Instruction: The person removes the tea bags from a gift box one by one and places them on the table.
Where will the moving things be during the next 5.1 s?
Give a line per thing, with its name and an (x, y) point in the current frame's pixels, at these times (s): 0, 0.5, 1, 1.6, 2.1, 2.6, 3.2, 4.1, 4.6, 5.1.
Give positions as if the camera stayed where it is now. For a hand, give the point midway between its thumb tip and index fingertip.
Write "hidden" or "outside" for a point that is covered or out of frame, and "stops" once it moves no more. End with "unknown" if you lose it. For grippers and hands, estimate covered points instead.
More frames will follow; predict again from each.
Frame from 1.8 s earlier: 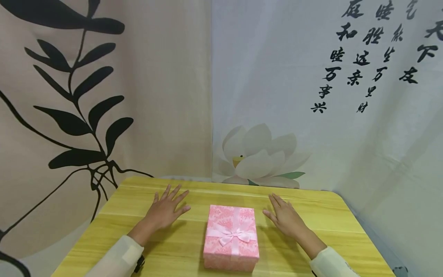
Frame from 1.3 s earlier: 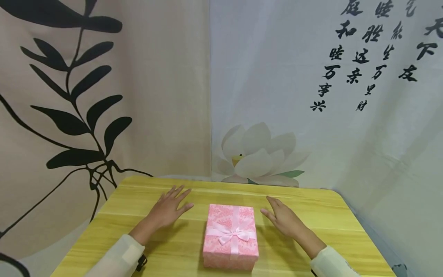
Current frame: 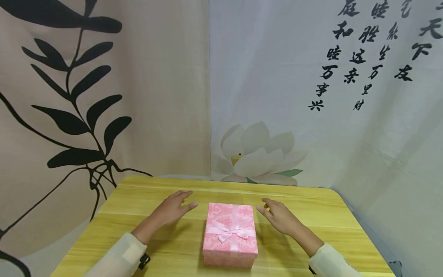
left hand: (191, 197) (194, 198) (195, 198) (199, 200) (199, 200) (200, 202) (202, 204) (206, 207) stops
right hand: (255, 202) (253, 203) (251, 204) (249, 205) (248, 205) (247, 206) (246, 208) stops

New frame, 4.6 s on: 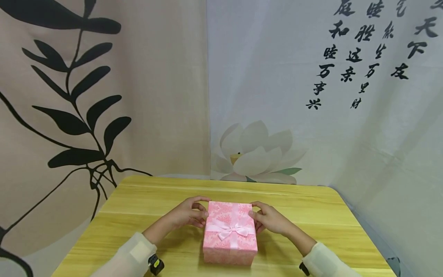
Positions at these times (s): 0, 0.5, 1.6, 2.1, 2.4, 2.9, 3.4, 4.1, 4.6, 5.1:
pink gift box lid with bow: (230, 228) (230, 226) (229, 222) (229, 219) (224, 215) (211, 214) (203, 212) (190, 212) (180, 213) (172, 215)
left hand: (205, 207) (205, 205) (204, 203) (203, 200) (199, 196) (188, 193) (180, 193) (167, 193) (159, 194) (152, 197)
right hand: (244, 208) (245, 208) (246, 207) (246, 204) (242, 202) (231, 202) (225, 200) (212, 204) (205, 203) (198, 204)

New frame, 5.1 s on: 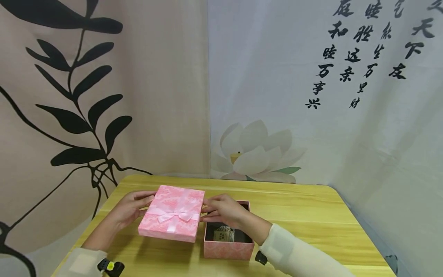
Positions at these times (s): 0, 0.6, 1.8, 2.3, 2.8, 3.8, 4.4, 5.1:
pink gift box lid with bow: (173, 213) (165, 216) (164, 221) (164, 222) (163, 224) (168, 234) stops
left hand: (153, 195) (146, 198) (137, 199) (136, 201) (135, 203) (138, 203) (143, 193) (168, 192)
right hand: (199, 202) (192, 199) (186, 203) (185, 203) (182, 202) (183, 197) (197, 191) (215, 193)

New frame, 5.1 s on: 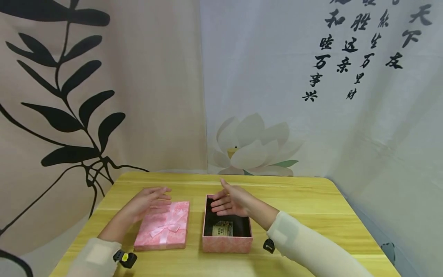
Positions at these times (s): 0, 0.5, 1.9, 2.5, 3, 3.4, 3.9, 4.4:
dark tea bag with cream label: (222, 229) (222, 229) (222, 229) (222, 229) (222, 229) (222, 229) (227, 238) (227, 237)
left hand: (165, 190) (184, 198) (203, 206) stops
right hand: (212, 189) (218, 191) (220, 199) (218, 205) (217, 206) (214, 213) (215, 231) (217, 229)

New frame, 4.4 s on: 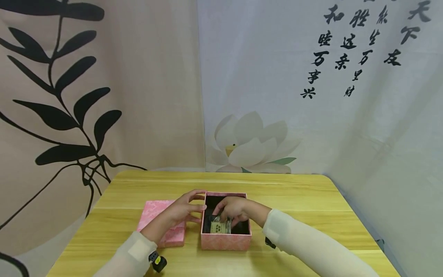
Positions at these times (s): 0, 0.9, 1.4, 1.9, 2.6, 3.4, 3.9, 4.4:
dark tea bag with cream label: (221, 225) (234, 211) (259, 196) (269, 201) (267, 206) (272, 212) stops
right hand: (213, 219) (230, 200) (256, 188) (265, 193) (265, 195) (267, 200) (270, 197) (270, 195)

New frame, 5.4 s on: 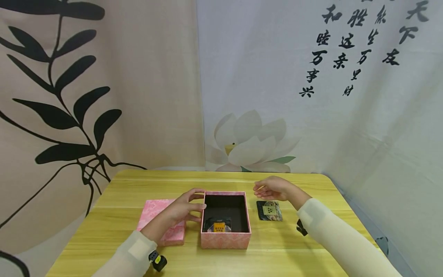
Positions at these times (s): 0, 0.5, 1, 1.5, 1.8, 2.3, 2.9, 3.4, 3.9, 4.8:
right hand: (250, 187) (239, 185) (229, 188) (220, 194) (216, 196) (211, 202) (211, 203) (214, 217) (214, 219) (217, 205)

